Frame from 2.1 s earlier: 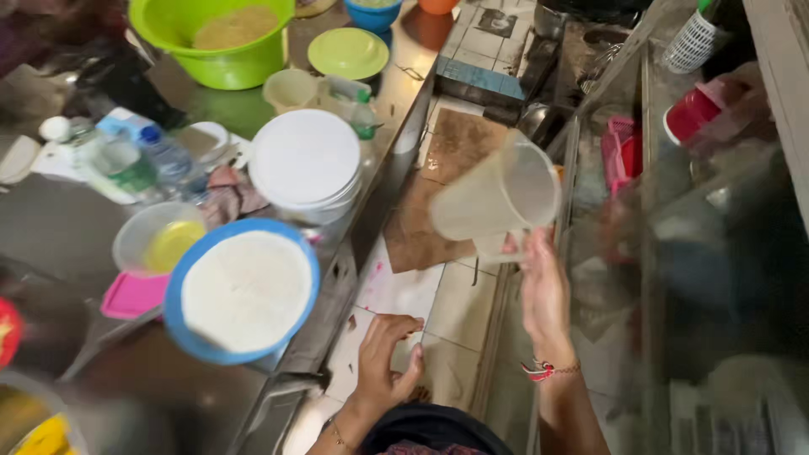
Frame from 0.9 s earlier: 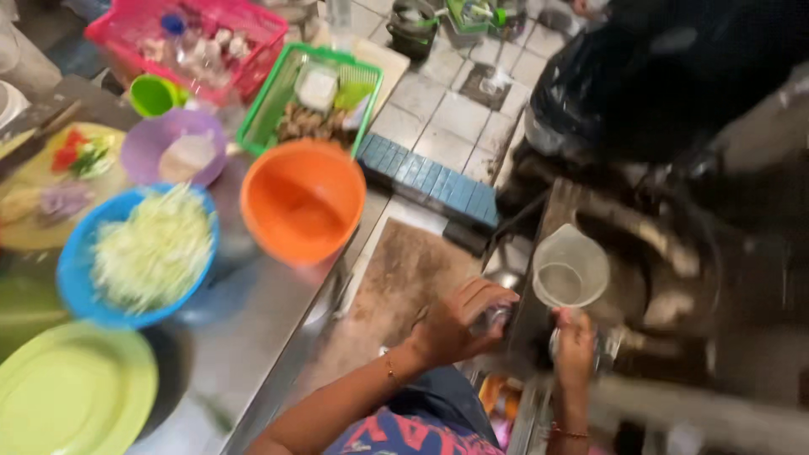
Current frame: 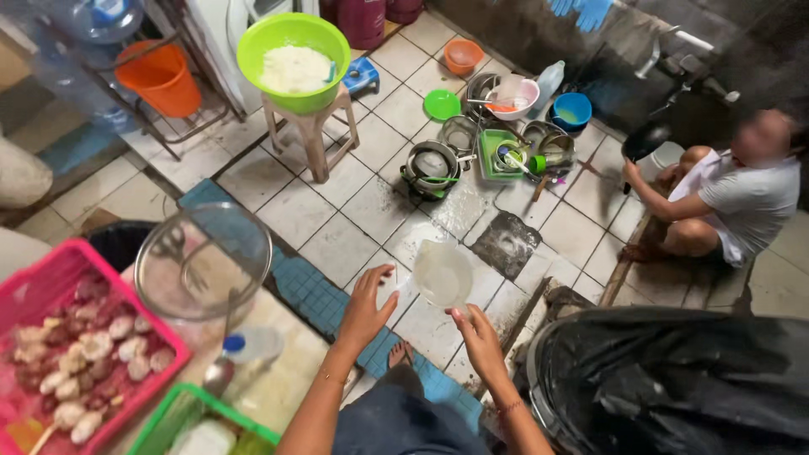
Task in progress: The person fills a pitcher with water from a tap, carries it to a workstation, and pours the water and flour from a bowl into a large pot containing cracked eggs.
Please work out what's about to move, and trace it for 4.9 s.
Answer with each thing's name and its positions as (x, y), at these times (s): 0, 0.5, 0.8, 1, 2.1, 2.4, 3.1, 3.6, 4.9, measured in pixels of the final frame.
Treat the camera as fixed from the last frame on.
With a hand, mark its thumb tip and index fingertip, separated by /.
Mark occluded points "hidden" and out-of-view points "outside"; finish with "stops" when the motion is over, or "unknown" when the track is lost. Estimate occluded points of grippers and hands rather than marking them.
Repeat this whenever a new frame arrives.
translucent plastic measuring pitcher: (442, 274) (435, 156) (437, 91) (438, 70) (475, 1) (481, 26) (494, 2) (495, 8) (492, 15)
left hand: (396, 296)/(394, 268) (417, 177)/(414, 145) (412, 114)/(405, 73) (384, 82)/(374, 44) outside outside outside outside outside
right hand: (454, 308)/(445, 307) (448, 167)/(450, 190) (452, 105)/(448, 113) (451, 79)/(445, 90) outside/(468, 15) (483, 25)/(477, 39) (496, 2)/(489, 13) (496, 5)/(489, 15) (492, 19)/(487, 29)

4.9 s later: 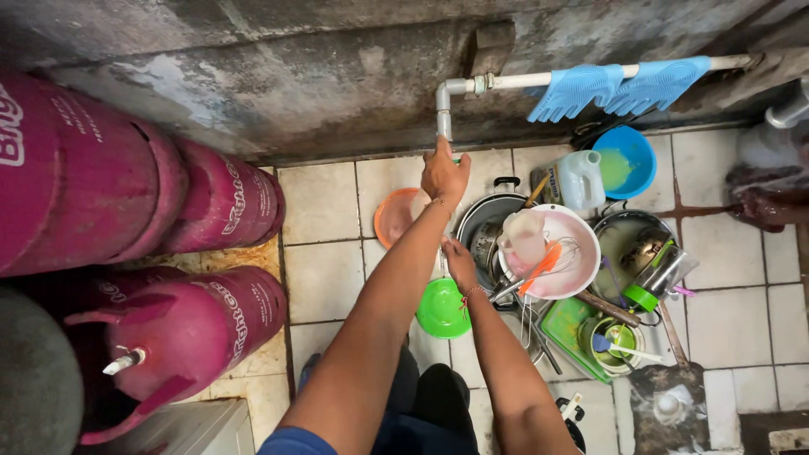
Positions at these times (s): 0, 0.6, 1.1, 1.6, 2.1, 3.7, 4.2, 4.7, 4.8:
translucent plastic measuring pitcher: (430, 215) (449, 245) (661, 373) hidden hidden hidden hidden hidden hidden
left hand: (465, 157)/(445, 139) (419, 217)/(409, 181) (281, 365)/(273, 349) (326, 414)/(327, 372) (289, 430)/(285, 395) (286, 451)/(289, 420) (290, 446)/(292, 412) (290, 450)/(297, 419) (291, 450)/(299, 420)
right hand: (445, 237)/(442, 242) (459, 257)/(462, 265) outside unknown

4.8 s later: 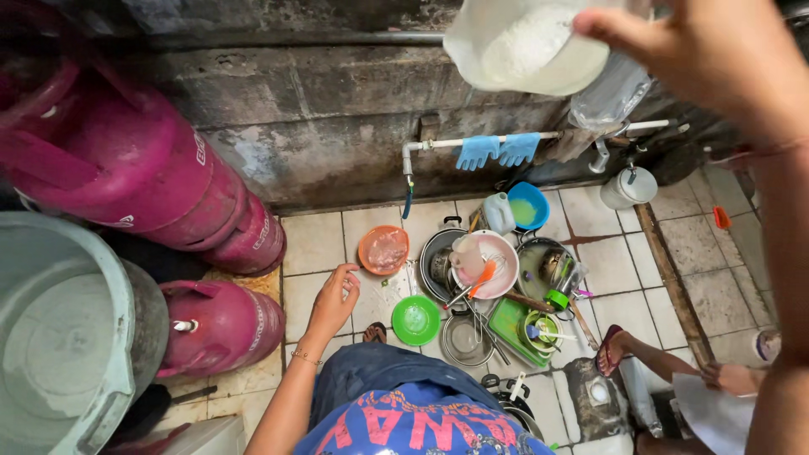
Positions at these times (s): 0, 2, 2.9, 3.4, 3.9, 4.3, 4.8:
translucent plastic measuring pitcher: (528, 43) hidden outside outside outside outside outside
left hand: (355, 287)/(358, 271) (363, 284)/(368, 271) (503, 302)/(516, 300) outside outside outside outside

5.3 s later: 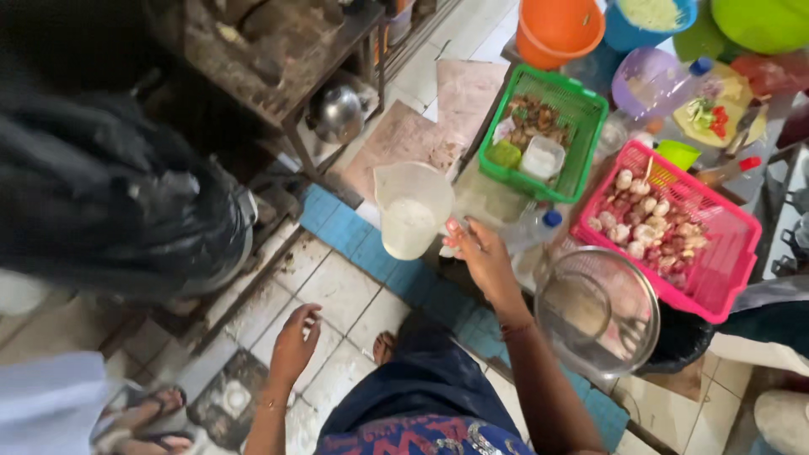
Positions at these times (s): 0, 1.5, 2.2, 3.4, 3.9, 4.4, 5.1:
translucent plastic measuring pitcher: (413, 209) outside outside outside outside outside outside
left hand: (318, 324)/(322, 310) outside outside outside outside outside outside
right hand: (452, 226)/(444, 229) outside outside outside outside outside outside

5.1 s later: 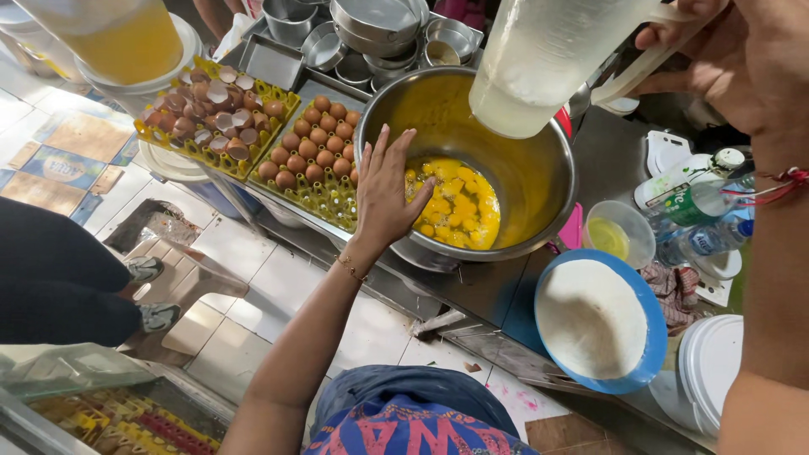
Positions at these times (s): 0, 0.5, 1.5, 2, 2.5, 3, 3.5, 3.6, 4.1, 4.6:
translucent plastic measuring pitcher: (544, 61) (546, 57) (537, 61) (540, 46) (549, 29) (563, 11) (561, 22) (560, 24) (527, 74) (527, 76)
left hand: (434, 177)/(415, 131) (430, 178)/(415, 137) (429, 177)/(418, 142) (427, 177)/(417, 142) (428, 177)/(417, 142) (427, 176)/(416, 142) (426, 176)/(416, 143) (426, 177)/(417, 144) (426, 177)/(416, 145) (426, 177)/(419, 154)
right hand: outside/(703, 19) outside/(697, 15) outside/(682, 25) outside/(671, 14) outside outside outside/(690, 8) outside/(686, 16) (622, 26)/(628, 68) (628, 32)/(633, 75)

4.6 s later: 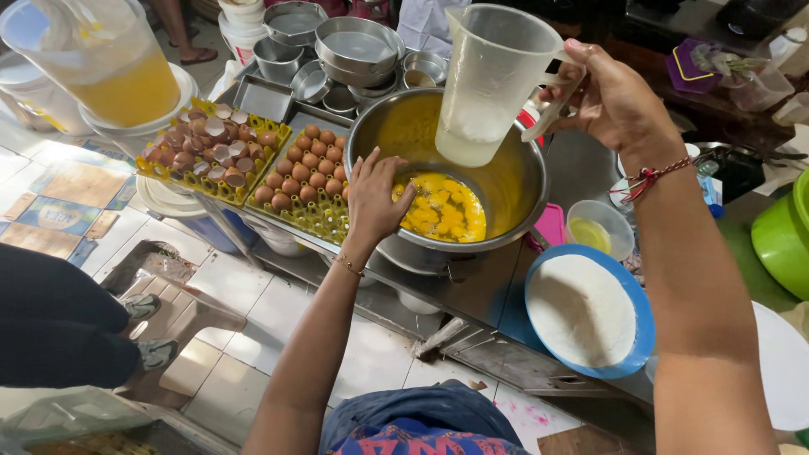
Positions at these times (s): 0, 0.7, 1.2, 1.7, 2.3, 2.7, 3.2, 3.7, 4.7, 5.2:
translucent plastic measuring pitcher: (490, 85) (477, 101) (447, 170) (448, 163) (457, 150) (469, 150) stops
left hand: (413, 184)/(405, 164) (428, 187)/(395, 134) (450, 203)/(423, 123) (449, 192)/(409, 118) (446, 199)/(422, 121) (449, 182)/(430, 124) (446, 181)/(430, 130) stops
right hand: (566, 42)/(576, 76) (540, 72)/(531, 87) (486, 151)/(481, 160) (496, 146)/(484, 157) (519, 137)/(501, 151) (535, 135)/(512, 146) stops

